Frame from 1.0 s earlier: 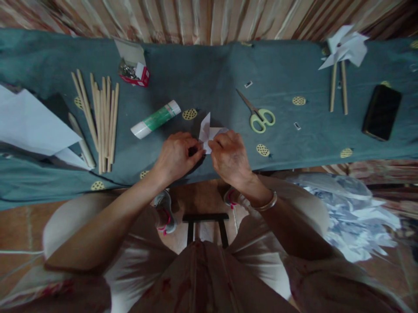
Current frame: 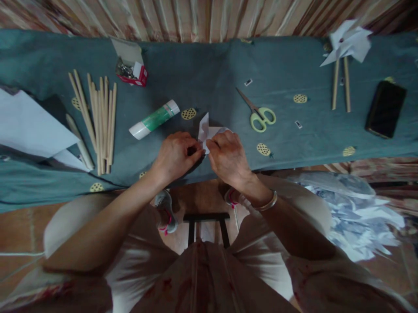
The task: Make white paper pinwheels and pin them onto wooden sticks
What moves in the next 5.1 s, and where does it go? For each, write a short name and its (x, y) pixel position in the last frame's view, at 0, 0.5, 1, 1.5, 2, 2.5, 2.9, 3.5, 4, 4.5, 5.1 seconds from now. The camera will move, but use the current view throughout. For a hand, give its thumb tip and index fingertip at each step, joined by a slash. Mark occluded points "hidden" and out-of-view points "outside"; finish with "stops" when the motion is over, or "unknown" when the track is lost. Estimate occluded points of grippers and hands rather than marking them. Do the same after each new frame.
white paper pinwheel: (208, 138) (210, 139) (213, 141) (216, 144) (216, 150) (216, 155) stops
left hand: (202, 150)/(198, 155) (202, 150)/(199, 153) (203, 150)/(201, 152) (203, 149)/(203, 152) (220, 176)/(216, 155) (216, 172)/(214, 167) (211, 172)/(211, 171) (209, 174)/(211, 171) (210, 175)/(218, 172) stops
right hand: (210, 148)/(205, 150) (225, 142)/(214, 133) (229, 135)/(224, 124) (231, 143)/(227, 136) (233, 151)/(230, 144) (234, 160)/(233, 154) (233, 174)/(226, 168) (224, 169)/(223, 170) (220, 164)/(220, 166) (222, 162)/(220, 164) (226, 159)/(222, 162)

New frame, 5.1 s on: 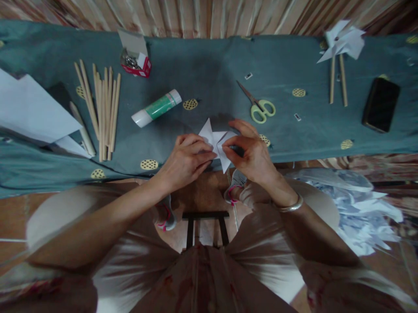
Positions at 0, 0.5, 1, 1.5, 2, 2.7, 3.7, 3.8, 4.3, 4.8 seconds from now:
right hand: (227, 148)/(222, 151) (227, 148)/(221, 152) (223, 150)/(216, 145) stops

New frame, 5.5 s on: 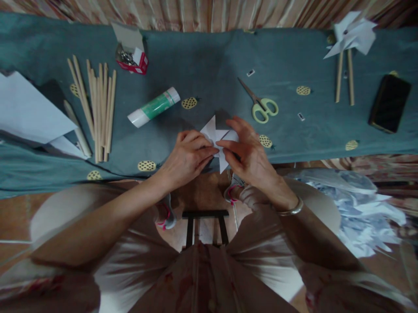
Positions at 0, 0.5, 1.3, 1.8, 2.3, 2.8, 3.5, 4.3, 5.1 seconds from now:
left hand: (213, 156)/(220, 154) (209, 157)/(219, 149) (201, 139)/(208, 141) (204, 144)/(207, 147) (206, 146)/(209, 144) (209, 144)/(211, 146) (209, 141)/(210, 146) (210, 141)/(212, 146) (214, 141)/(215, 138)
right hand: (225, 151)/(215, 147) (223, 153)/(214, 151) (214, 160)/(213, 154) (219, 150)/(212, 151) (222, 159)/(211, 150) (218, 153)/(208, 147) (220, 150)/(214, 152) (220, 148)/(216, 133) (222, 148)/(217, 131)

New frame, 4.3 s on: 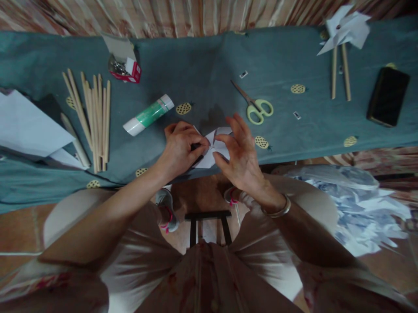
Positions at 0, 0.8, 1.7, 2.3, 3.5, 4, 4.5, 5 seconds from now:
left hand: (206, 146)/(209, 150) (210, 145)/(210, 142) (209, 147)/(211, 140) (209, 146)/(210, 143) (209, 144)/(211, 130) (208, 142)/(210, 124) (195, 133)/(198, 120) (192, 149)/(192, 146)
right hand: (216, 152)/(211, 137) (218, 152)/(212, 135) (216, 152)/(210, 145) (215, 153)/(209, 145) (213, 164)/(202, 149) (213, 162)/(206, 153) (214, 153)/(209, 154) (211, 148)/(207, 152)

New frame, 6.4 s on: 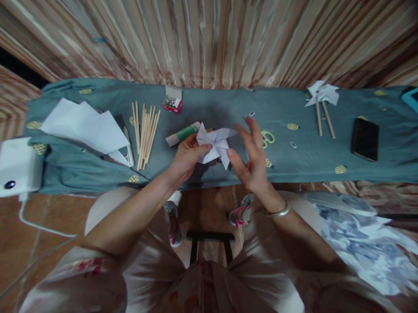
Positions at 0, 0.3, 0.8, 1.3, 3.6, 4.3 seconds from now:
white paper pinwheel: (214, 144) (215, 146) (214, 147) (207, 134) (143, 95) (201, 116)
left hand: (214, 147)/(210, 136) (216, 148)/(207, 131) (215, 150)/(206, 129) (207, 139)/(200, 118) (142, 98)/(134, 90) (198, 118)/(188, 101)
right hand: (228, 153)/(233, 128) (227, 147)/(227, 134) (213, 148)/(221, 134) (207, 138)/(215, 127) (157, 90)/(168, 97) (237, 132)/(238, 137)

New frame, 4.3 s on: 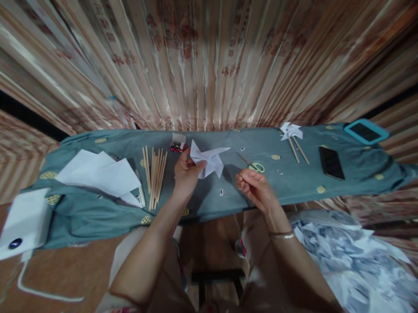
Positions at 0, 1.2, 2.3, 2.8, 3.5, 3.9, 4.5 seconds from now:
white paper pinwheel: (208, 160) (236, 173) (235, 174) (236, 174) (232, 173) (233, 173) (231, 176)
small metal thumbtack: (240, 174) (239, 176) (238, 177) (239, 177) (236, 176) (234, 175) (232, 177)
left hand: (207, 163)/(197, 149) (239, 175)/(229, 162) (239, 177)/(228, 161) (239, 177)/(229, 163) (237, 176)/(227, 163) (237, 173)/(226, 161) (237, 177)/(231, 175)

